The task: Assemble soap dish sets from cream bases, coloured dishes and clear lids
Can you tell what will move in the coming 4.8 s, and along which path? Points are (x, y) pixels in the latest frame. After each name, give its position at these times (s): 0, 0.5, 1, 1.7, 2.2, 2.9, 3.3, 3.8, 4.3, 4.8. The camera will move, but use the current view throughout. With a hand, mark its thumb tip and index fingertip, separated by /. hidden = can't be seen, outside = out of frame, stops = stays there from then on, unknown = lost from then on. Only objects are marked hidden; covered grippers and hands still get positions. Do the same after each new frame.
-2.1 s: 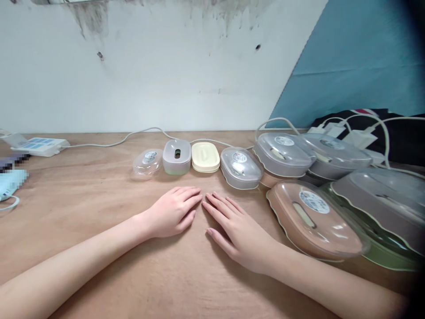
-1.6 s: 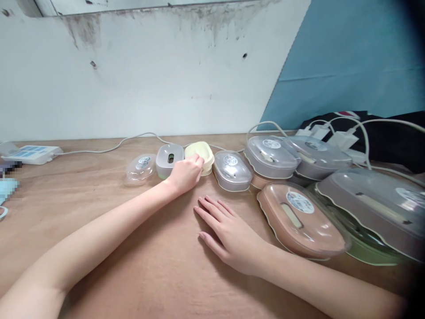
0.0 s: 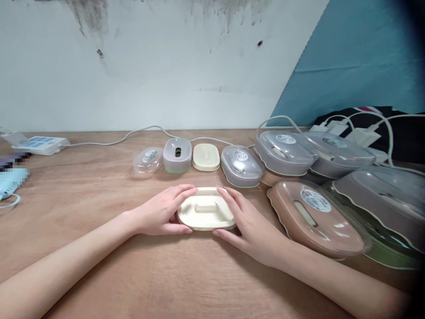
cream soap dish base: (207, 209) (204, 209) (205, 209) (205, 209) (213, 212) (213, 222) (208, 224) (207, 202) stops
purple slotted soap dish: (177, 152) (177, 152) (179, 150) (176, 147) (201, 190) (207, 199) (207, 202) stops
left hand: (190, 231)/(201, 191) (189, 167)/(184, 155) (186, 165)/(183, 154) (189, 167)/(181, 145) (190, 221)/(203, 200) (191, 219)/(206, 208) (191, 225)/(207, 212) (160, 170)/(156, 155) (160, 167)/(152, 156) (155, 161)/(148, 154)
right hand: (216, 227)/(214, 190) (216, 227)/(214, 190) (216, 227)/(214, 190) (216, 227)/(216, 190) (218, 225)/(232, 176) (218, 224)/(228, 175) (219, 225)/(219, 196) stops

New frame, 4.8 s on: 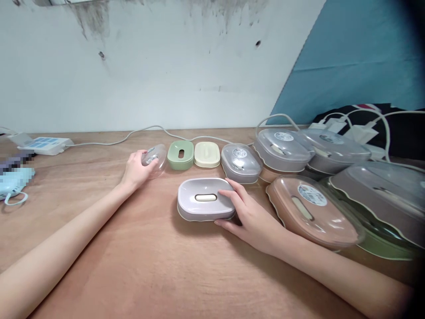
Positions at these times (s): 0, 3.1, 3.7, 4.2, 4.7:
purple slotted soap dish: (206, 199) (327, 204) stops
clear lid with sticker: (153, 157) (330, 188) stops
left hand: (157, 160)/(149, 153) (196, 228)/(207, 197) (196, 214)/(201, 191) (196, 186)/(201, 166) (207, 177)/(205, 168)
right hand: (219, 218)/(217, 195) (241, 258)/(222, 227) (213, 214)/(208, 194) stops

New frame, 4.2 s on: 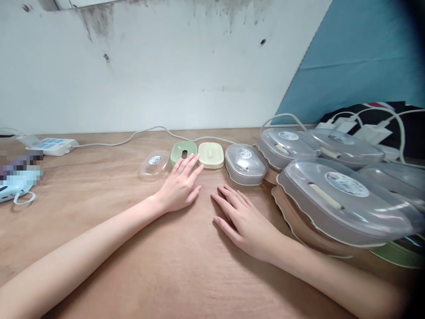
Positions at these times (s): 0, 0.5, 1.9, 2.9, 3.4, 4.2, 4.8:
cream soap dish base: (211, 155) (211, 158) (209, 203) (205, 204) (205, 204) (209, 199) (215, 210)
green slotted soap dish: (183, 153) (183, 153) (183, 153) (182, 164) (181, 166) (195, 168) (207, 190)
left hand: (199, 188)/(204, 167) (210, 178)/(208, 169) (198, 231)/(209, 188) (184, 180)/(184, 173) (187, 182)/(176, 176) (184, 184)/(185, 176) (192, 211)/(195, 200)
right hand: (216, 217)/(211, 197) (217, 217)/(212, 197) (214, 221)/(218, 183) (214, 221)/(215, 184) (213, 222)/(215, 184) (216, 215)/(224, 177) (216, 212)/(221, 174)

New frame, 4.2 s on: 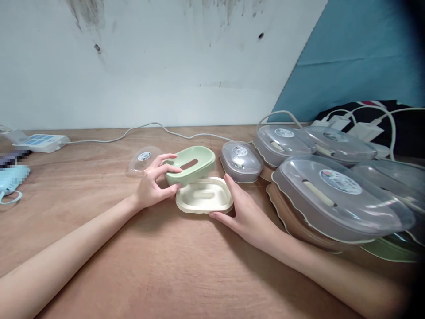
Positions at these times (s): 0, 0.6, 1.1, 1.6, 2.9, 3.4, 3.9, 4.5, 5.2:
cream soap dish base: (205, 196) (210, 208) (200, 190) (201, 188) (201, 188) (201, 189) (199, 190) (200, 190) hidden
green slotted soap dish: (190, 165) (202, 187) (202, 190) (202, 190) (201, 189) (202, 195) (201, 197) (200, 195) (213, 175)
clear lid with sticker: (143, 159) (143, 159) (143, 159) (143, 159) (174, 156) (201, 185) (200, 185) (200, 184) (213, 161)
left hand: (179, 182)/(181, 173) (188, 208)/(191, 197) (186, 211)/(191, 201) (169, 169)/(165, 154) (170, 166)/(172, 152) (186, 206)/(203, 180) (186, 203)/(206, 179) (189, 214)/(202, 178) (182, 171)/(180, 154)
right hand: (211, 212)/(220, 173) (212, 209)/(217, 171) (213, 209)/(218, 173) (215, 208)/(213, 186) (216, 206)/(216, 175) (216, 206)/(223, 168) (215, 206)/(223, 169) (214, 207)/(218, 173) (212, 193)/(213, 164)

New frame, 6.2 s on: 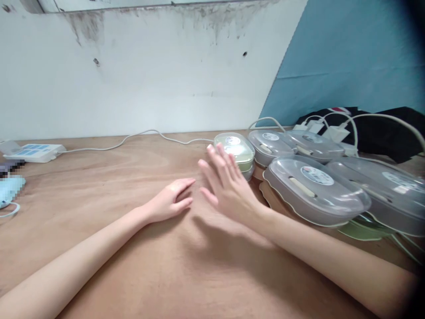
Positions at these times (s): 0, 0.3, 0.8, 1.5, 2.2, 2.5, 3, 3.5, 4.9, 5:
green slotted soap dish: (235, 156) (235, 156) (235, 156) (235, 156) (220, 156) (217, 155) (209, 151) (195, 172) (203, 197) (203, 197)
clear lid with sticker: (234, 145) (234, 145) (234, 145) (234, 145) (217, 149) (214, 149) (207, 146) (195, 165) (166, 159) (166, 159)
left hand: (195, 197)/(197, 181) (195, 208)/(198, 190) (195, 207)/(200, 190) (211, 154)/(216, 143) (227, 166)/(216, 144) (221, 158)/(212, 146) (206, 155)/(205, 143) (197, 183)/(192, 171) (197, 209)/(203, 177) (196, 215)/(204, 180)
right hand: (206, 188)/(198, 165) (207, 219)/(195, 198) (208, 218)/(196, 199) (207, 217)/(196, 201) (207, 218)/(196, 200) (208, 217)/(197, 201) (207, 218)/(197, 202) (215, 205)/(210, 182) (212, 214)/(207, 200) (213, 213)/(208, 192)

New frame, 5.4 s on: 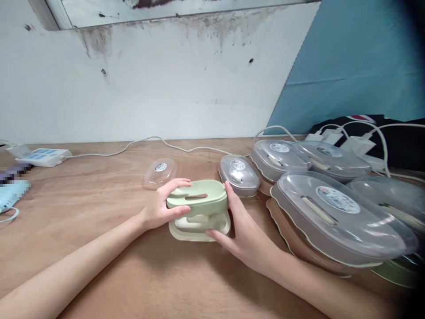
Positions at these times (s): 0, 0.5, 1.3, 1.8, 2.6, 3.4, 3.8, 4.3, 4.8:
cream soap dish base: (199, 226) (187, 239) (202, 202) (201, 185) (207, 169) stops
green slotted soap dish: (197, 198) (187, 181) (173, 171) (174, 173) (177, 173) (181, 172) stops
purple soap dish with cream base: (240, 181) (240, 181) (240, 181) (240, 181) (241, 184) (214, 229) (207, 237) (205, 225) (204, 223)
clear lid with sticker: (239, 170) (239, 170) (239, 170) (239, 170) (240, 174) (212, 218) (206, 228) (178, 165) (156, 171)
left hand: (191, 207)/(193, 186) (187, 193)/(181, 181) (177, 186)/(168, 176) (174, 183)/(165, 172) (170, 182)/(162, 171) (197, 249)/(213, 204) (182, 244)/(204, 195) (179, 186)/(165, 149) (166, 182)/(148, 165)
right hand: (211, 226)/(223, 182) (212, 267)/(191, 228) (213, 222)/(219, 217) (206, 200)/(207, 194) (214, 213)/(219, 187) (216, 251)/(211, 209) (230, 264)/(207, 227) (216, 251)/(222, 190) (214, 254)/(209, 203)

